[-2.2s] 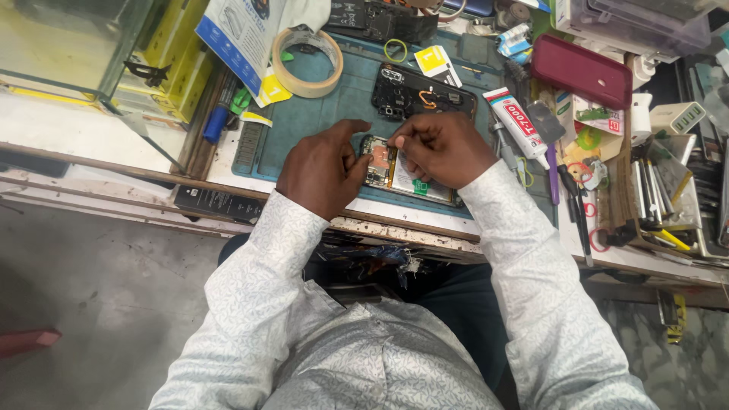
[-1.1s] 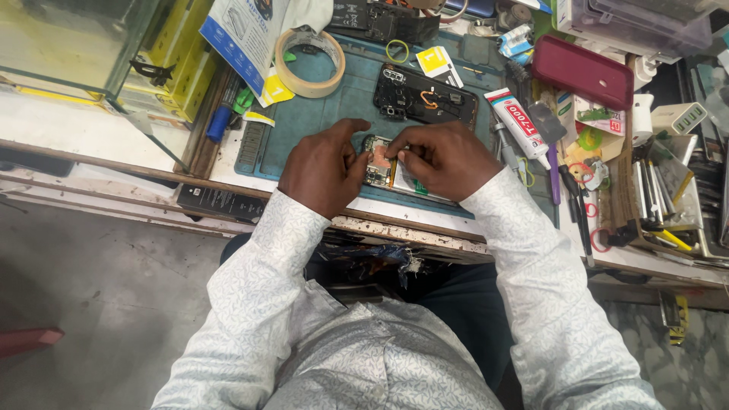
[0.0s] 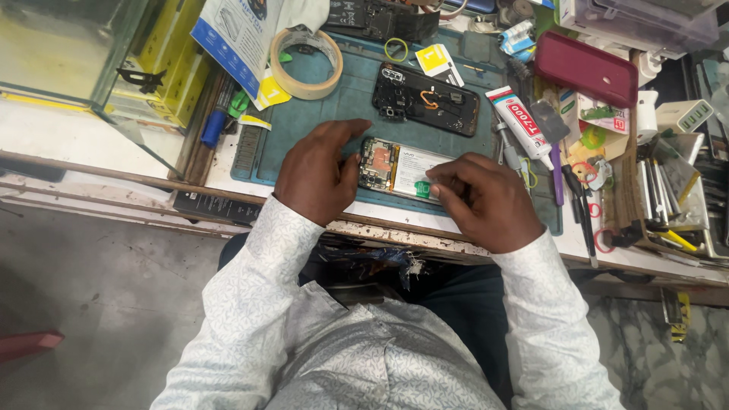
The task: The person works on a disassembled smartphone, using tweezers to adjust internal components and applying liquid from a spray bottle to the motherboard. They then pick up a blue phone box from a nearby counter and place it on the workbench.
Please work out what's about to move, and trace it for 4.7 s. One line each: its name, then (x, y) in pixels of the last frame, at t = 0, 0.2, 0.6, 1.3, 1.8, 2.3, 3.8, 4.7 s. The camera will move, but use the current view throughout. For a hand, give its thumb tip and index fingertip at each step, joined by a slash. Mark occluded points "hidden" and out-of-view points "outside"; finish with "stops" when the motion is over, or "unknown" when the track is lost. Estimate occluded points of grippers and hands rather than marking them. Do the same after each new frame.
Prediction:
slim precision screwdriver: (510, 151) (510, 151) (510, 151) (510, 151) (518, 165) (534, 171) (534, 156) (552, 172)
left hand: (352, 161)/(364, 122) (356, 177)/(372, 120) (370, 206)/(374, 111) (365, 201)/(378, 118) (366, 200)/(376, 126) (368, 203)/(378, 122) (375, 196)/(382, 134) (111, 118)/(116, 93)
right hand: (435, 189)/(436, 176) (468, 196)/(466, 182) (544, 202)/(547, 194) (558, 211)/(561, 202) (528, 200)/(533, 182) (552, 210)/(550, 194) (530, 198)/(540, 185) (537, 190)/(544, 189)

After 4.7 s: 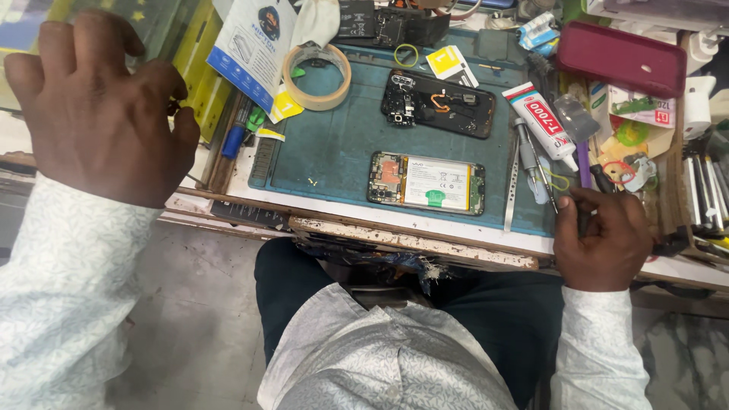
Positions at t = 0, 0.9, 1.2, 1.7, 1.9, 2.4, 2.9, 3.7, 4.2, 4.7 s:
small thin metal pry blade: hidden hidden hidden hidden hidden hidden hidden (195, 91) (411, 142) (483, 192)
left hand: (154, 132)/(158, 111) (157, 101)/(162, 99) (156, 102)/(160, 98) (153, 101)/(159, 96) (135, 91)/(157, 72) (105, 94)/(142, 61) (160, 102)/(161, 79) (172, 94)/(151, 92) (400, 143)/(391, 136) (387, 210)/(391, 148)
right hand: (566, 202)/(574, 201) (564, 207)/(569, 203) (566, 210)/(569, 207) (399, 203)/(398, 180) (300, 141)/(282, 135) (275, 104)/(276, 110) (241, 122)/(243, 114) (201, 94)/(197, 83) (442, 140)/(434, 126) (501, 190)/(502, 182)

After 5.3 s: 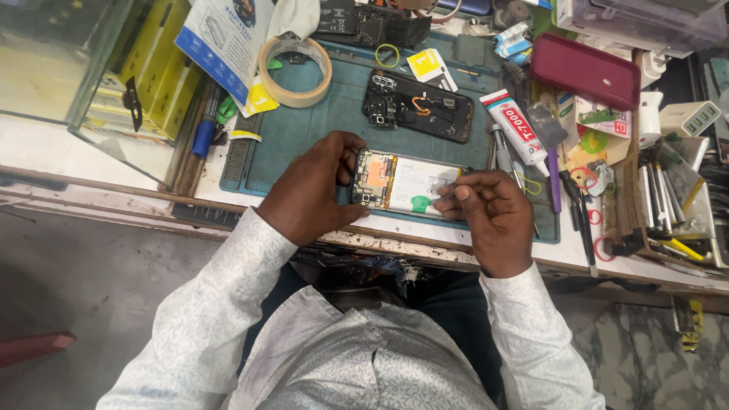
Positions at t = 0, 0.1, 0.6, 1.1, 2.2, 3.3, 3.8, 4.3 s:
opened smartphone with exposed battery: (408, 184) (409, 184) (418, 183) (405, 216) (365, 267) (375, 283) stops
small thin metal pry blade: (449, 189) (450, 189) (456, 193) (462, 215) (422, 257) (417, 230) stops
left hand: (363, 219)/(359, 148) (372, 217)/(370, 138) (367, 172)/(367, 133) (351, 183)/(368, 146) (288, 207)/(387, 179) (305, 218)/(411, 211) (305, 219)/(408, 212) (312, 219)/(409, 213)
right hand: (463, 189)/(461, 182) (465, 189)/(462, 181) (464, 193)/(465, 184) (473, 219)/(485, 204) (434, 272)/(438, 259) (435, 231)/(436, 220) (429, 231)/(432, 221) (426, 229)/(430, 219)

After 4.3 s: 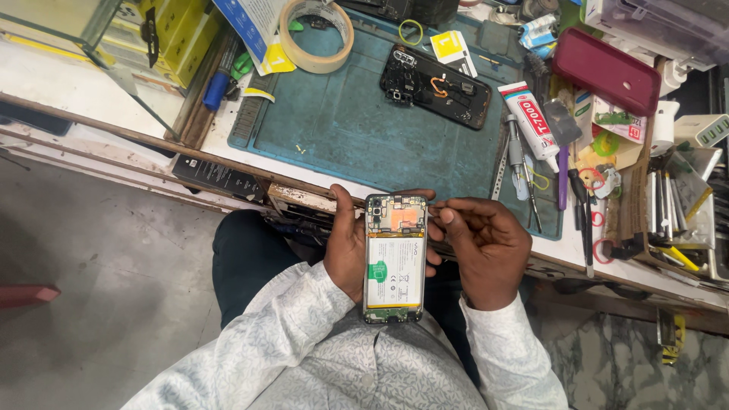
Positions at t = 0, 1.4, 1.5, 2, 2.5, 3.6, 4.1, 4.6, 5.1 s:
opened smartphone with exposed battery: (394, 259) (400, 259) (400, 260) (400, 260) (399, 261) (398, 268) (395, 271) (399, 270) (410, 269)
left hand: (331, 185)/(431, 195) (354, 199)/(437, 202) (355, 199)/(438, 201) (355, 200)/(438, 202) (351, 189)/(433, 196) (368, 192)/(434, 215) (369, 193)/(435, 222) (372, 192)/(441, 208) (382, 205)/(440, 203)
right hand: (447, 214)/(452, 204) (416, 248)/(404, 237) (417, 251)/(404, 237) (419, 252)/(404, 245) (460, 217)/(474, 195) (453, 222)/(451, 226) (455, 217)/(460, 212) (449, 224)/(458, 217) (434, 223)/(445, 222)

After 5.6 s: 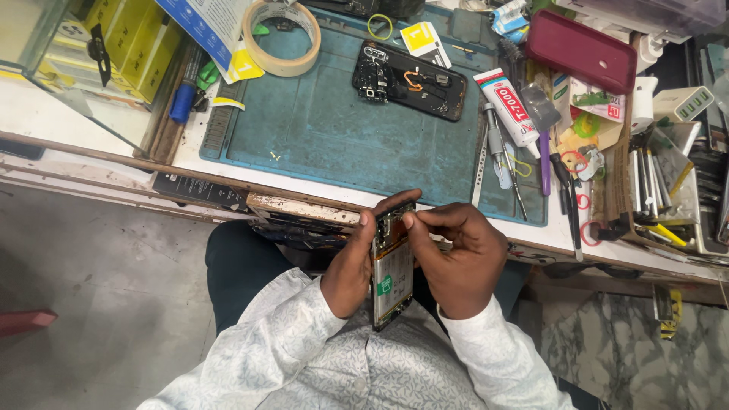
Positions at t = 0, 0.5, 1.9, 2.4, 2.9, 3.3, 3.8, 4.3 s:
small thin metal pry blade: (419, 208) hidden hidden (432, 213) (416, 229) stops
left hand: (361, 208)/(418, 196) (361, 207)/(423, 203) (359, 208)/(422, 206) (342, 200)/(418, 200) (333, 196)/(410, 195) (332, 197)/(408, 193) (356, 204)/(406, 194) (399, 236)/(411, 197)
right hand: (412, 219)/(423, 216) (414, 222)/(425, 219) (409, 227)/(421, 225) (451, 217)/(473, 197) (432, 232)/(452, 207) (426, 235)/(443, 211) (428, 239)/(442, 215) (430, 238)/(444, 217)

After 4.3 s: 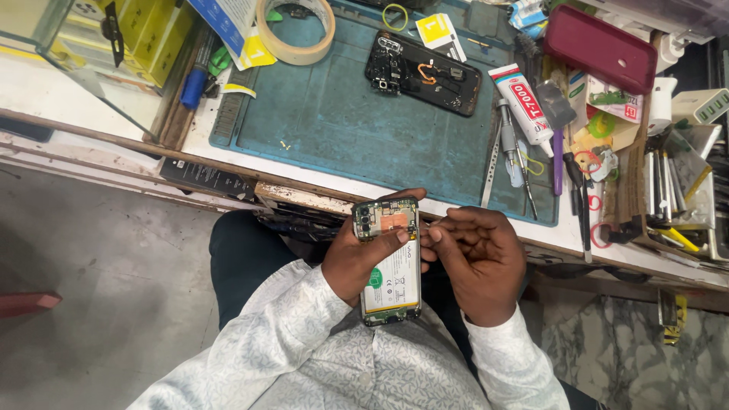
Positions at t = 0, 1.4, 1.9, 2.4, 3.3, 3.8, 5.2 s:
small thin metal pry blade: (425, 229) (432, 207) (431, 209) (433, 209) (429, 208) (427, 209) hidden
left hand: (408, 232)/(420, 192) (408, 244)/(422, 221) (411, 243)/(422, 227) (410, 243)/(421, 227) (407, 236)/(419, 224) (404, 236)/(418, 225) (405, 236)/(422, 217)
right hand: (439, 235)/(454, 214) (438, 215)/(446, 196) (436, 217)/(447, 197) (438, 215)/(445, 200) (447, 216)/(448, 209) (442, 219)/(447, 210) (432, 226)/(435, 221)

